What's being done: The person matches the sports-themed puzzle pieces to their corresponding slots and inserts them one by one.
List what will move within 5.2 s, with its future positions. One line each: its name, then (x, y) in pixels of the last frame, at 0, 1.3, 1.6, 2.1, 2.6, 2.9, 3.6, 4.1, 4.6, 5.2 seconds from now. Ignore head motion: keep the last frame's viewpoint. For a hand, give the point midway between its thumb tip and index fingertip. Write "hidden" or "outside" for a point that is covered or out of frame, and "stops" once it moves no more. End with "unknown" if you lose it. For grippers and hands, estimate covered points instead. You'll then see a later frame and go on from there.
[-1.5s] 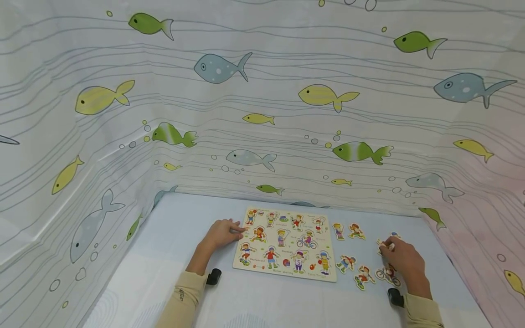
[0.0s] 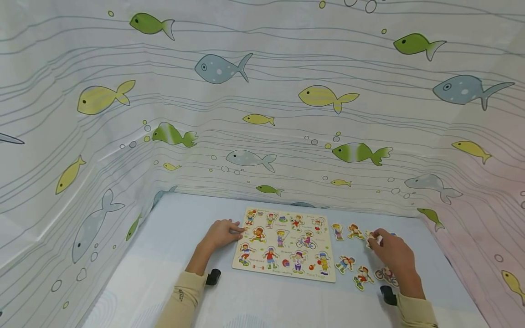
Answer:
small puzzle piece of child in red: (368, 239) (351, 227) (344, 225) (331, 222) (327, 220) (323, 220) (320, 222) stops
right hand: (369, 242) (348, 230) (341, 227) (328, 223) (322, 222) (320, 221) (316, 222) (314, 224) stops

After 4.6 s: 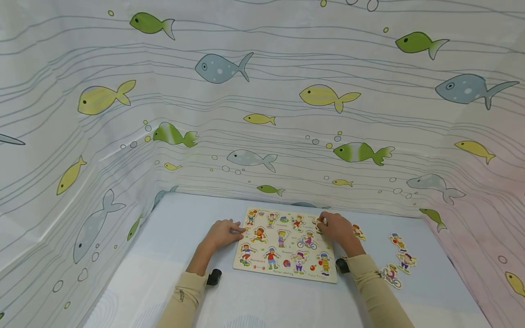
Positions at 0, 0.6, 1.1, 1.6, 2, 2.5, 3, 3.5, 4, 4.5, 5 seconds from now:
right hand: (315, 225) (314, 227) (315, 227) (316, 225) (317, 225) (322, 226) (329, 227) (337, 227) (345, 229) (349, 227) (351, 229)

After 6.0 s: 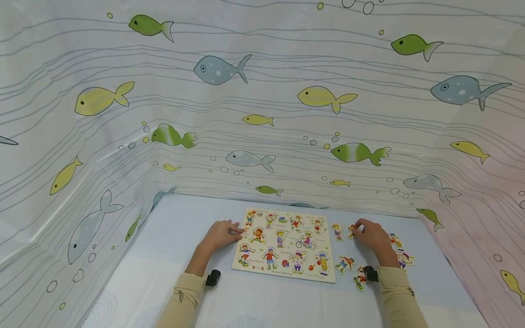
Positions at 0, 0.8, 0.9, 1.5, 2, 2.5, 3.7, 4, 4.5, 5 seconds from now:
running child puzzle piece: (354, 231) (355, 231) (354, 231) (350, 227) (345, 226) (336, 225) (318, 224) (314, 224) (308, 225) (302, 225)
right hand: (351, 232) (354, 234) (354, 234) (349, 231) (342, 229) (332, 229) (314, 228) (309, 228) (304, 229) (298, 229)

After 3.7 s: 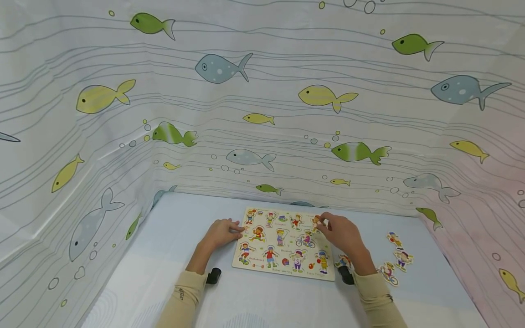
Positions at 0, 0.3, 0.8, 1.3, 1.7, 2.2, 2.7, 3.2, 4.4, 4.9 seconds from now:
running child puzzle piece: (318, 222) (314, 223) (309, 224) (302, 224) (298, 224) (292, 225) (286, 226) (280, 228) (265, 230) (260, 232)
right hand: (314, 227) (310, 227) (304, 227) (298, 228) (293, 228) (288, 228) (282, 230) (275, 232) (259, 234) (256, 235)

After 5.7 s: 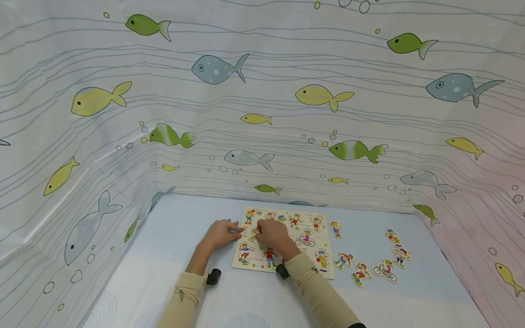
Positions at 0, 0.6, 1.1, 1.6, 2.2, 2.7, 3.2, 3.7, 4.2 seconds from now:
right hand: (253, 236) (253, 236) (254, 232) (260, 226) (264, 226) (267, 229) (271, 231) (276, 233) (284, 232)

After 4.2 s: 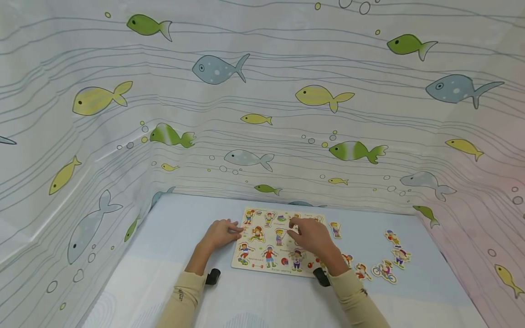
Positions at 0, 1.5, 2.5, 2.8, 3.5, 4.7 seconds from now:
right hand: (284, 232) (312, 226) (324, 225) (328, 227) (331, 230) (333, 232)

